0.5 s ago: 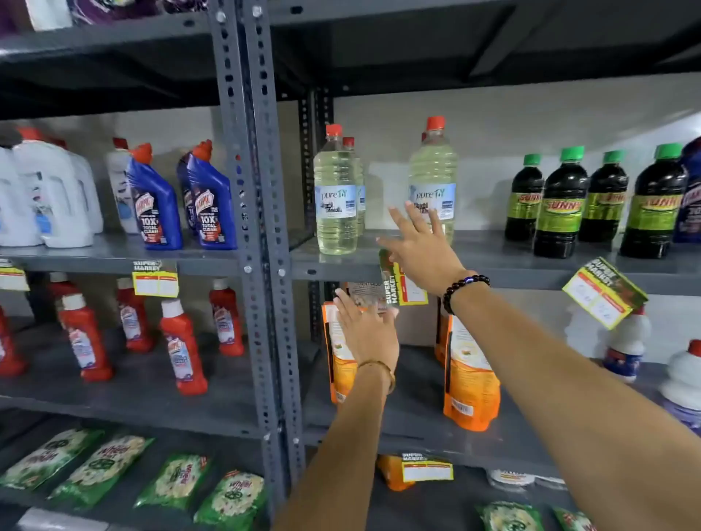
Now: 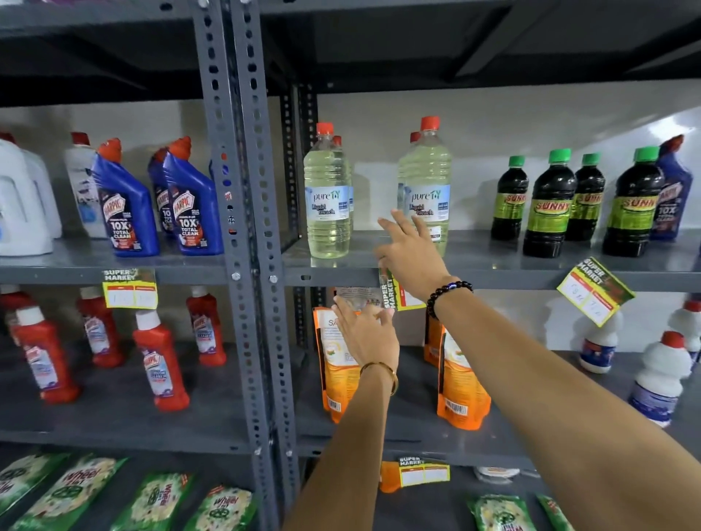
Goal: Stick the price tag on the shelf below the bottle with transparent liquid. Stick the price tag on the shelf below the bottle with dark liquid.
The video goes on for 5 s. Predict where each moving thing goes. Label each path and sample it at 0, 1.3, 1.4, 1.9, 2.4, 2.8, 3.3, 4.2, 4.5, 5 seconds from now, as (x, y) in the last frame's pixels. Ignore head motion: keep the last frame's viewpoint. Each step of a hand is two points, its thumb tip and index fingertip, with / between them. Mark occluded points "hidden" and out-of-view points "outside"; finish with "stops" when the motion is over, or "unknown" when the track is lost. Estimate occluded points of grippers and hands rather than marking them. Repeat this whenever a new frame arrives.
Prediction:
yellow supermarket price tag: (402, 288) (376, 290) (376, 290) (376, 290) (362, 289) stops
yellow supermarket price tag: (595, 291) (595, 291) (595, 291) (595, 291) (595, 291) (595, 291) (599, 295) (633, 296) stops
left hand: (386, 308)/(387, 312) (344, 265)/(343, 273) (344, 265)/(341, 271) (371, 268)/(342, 258) (413, 270)/(401, 242) (577, 272)/(577, 243) (594, 266)/(583, 260) (608, 268)/(611, 277) (609, 273)/(596, 267) (610, 271)/(599, 257)
right hand: (383, 261)/(378, 256) (407, 266)/(404, 272) (407, 267)/(404, 272) (385, 270)/(406, 254) (473, 268)/(473, 249) (640, 297)/(636, 282) (636, 292)/(627, 293) (668, 272)/(660, 276) (657, 275)/(667, 268) (638, 276)/(663, 261)

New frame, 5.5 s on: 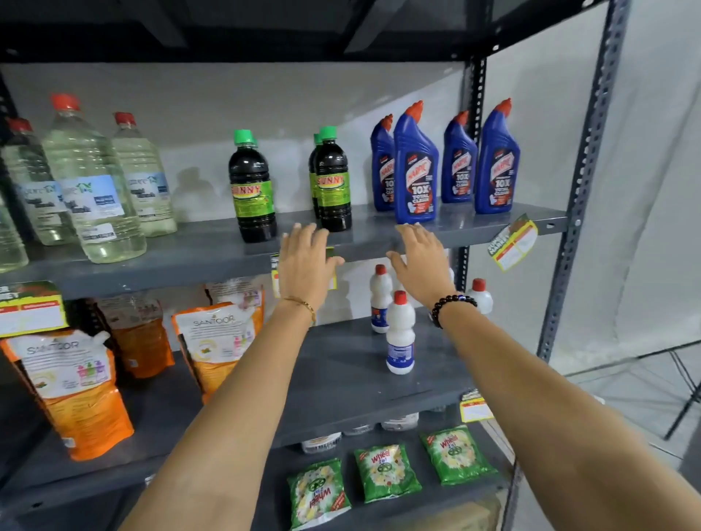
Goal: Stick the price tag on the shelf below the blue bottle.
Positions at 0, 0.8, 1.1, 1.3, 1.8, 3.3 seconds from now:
yellow supermarket price tag: (513, 242) (507, 246) (507, 246) (507, 246) (485, 246) (484, 248)
left hand: (339, 257)/(322, 232) (490, 249)/(477, 243) (489, 240)/(480, 243) (490, 238)/(483, 242) (470, 229)/(463, 235) (475, 229)/(455, 216)
right hand: (391, 251)/(400, 228) (532, 225)/(524, 208) (529, 219)/(531, 217) (531, 227)/(532, 229) (507, 231)/(509, 231) (491, 225)/(508, 215)

